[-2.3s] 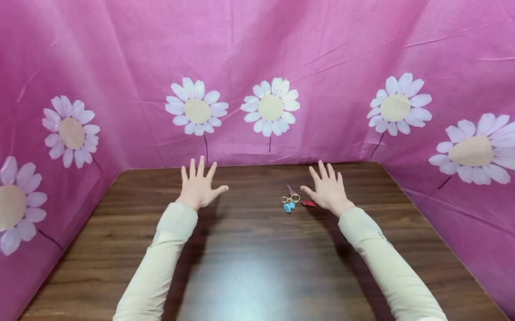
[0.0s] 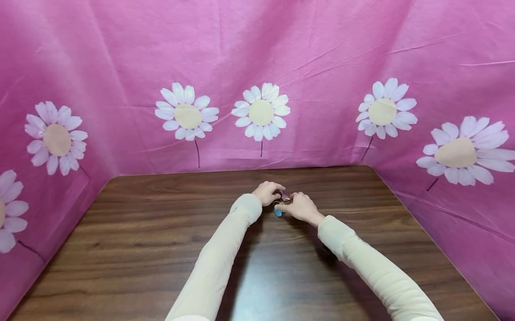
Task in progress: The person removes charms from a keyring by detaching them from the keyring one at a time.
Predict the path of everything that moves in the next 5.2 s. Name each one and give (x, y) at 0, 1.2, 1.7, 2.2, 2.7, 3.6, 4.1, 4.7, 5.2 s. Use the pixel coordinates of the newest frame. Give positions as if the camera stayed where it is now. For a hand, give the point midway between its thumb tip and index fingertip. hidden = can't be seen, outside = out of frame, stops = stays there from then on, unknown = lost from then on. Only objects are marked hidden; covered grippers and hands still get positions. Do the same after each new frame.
gold keyring with key and blue and red charms: (283, 202) (281, 205) (284, 205) (287, 205) (288, 205) (285, 196) (282, 190) (273, 197) (275, 197)
left hand: (288, 193) (284, 201) (284, 202) (286, 201) (288, 206) (282, 197) (281, 191) (273, 196) (274, 195)
right hand: (288, 207) (291, 208) (296, 211) (299, 207) (300, 209) (291, 202) (288, 196) (281, 197) (282, 194)

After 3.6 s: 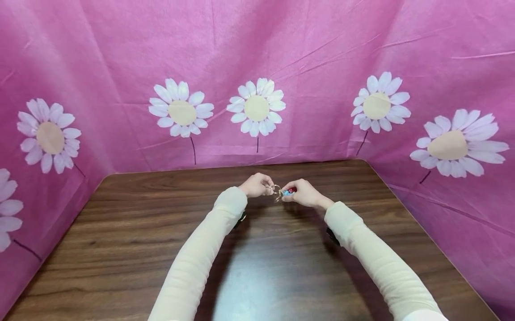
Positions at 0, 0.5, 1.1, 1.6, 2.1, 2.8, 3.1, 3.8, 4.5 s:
gold keyring with key and blue and red charms: (281, 192) (278, 185) (269, 193) (270, 192) (271, 192) (271, 191) (269, 189) (267, 192) (270, 193)
left hand: (278, 193) (277, 187) (268, 191) (270, 190) (272, 192) (272, 186) (273, 181) (275, 183) (271, 185)
right hand: (287, 197) (283, 191) (277, 193) (278, 189) (279, 186) (281, 190) (277, 189) (272, 191) (277, 193)

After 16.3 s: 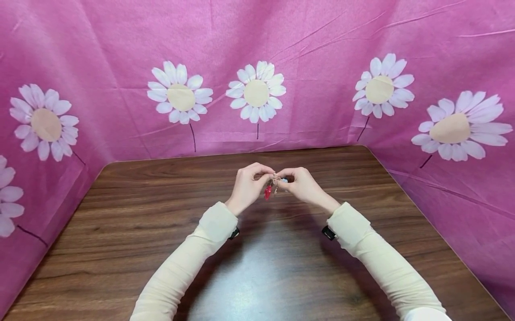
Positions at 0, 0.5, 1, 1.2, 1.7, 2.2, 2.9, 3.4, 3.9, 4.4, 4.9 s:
left hand: (279, 174) (272, 173) (280, 178) (282, 179) (282, 178) (279, 180) (280, 180) (280, 184) (278, 186) stops
right hand: (278, 182) (280, 181) (285, 181) (285, 182) (285, 188) (287, 189) (287, 183) (285, 180) (283, 184) stops

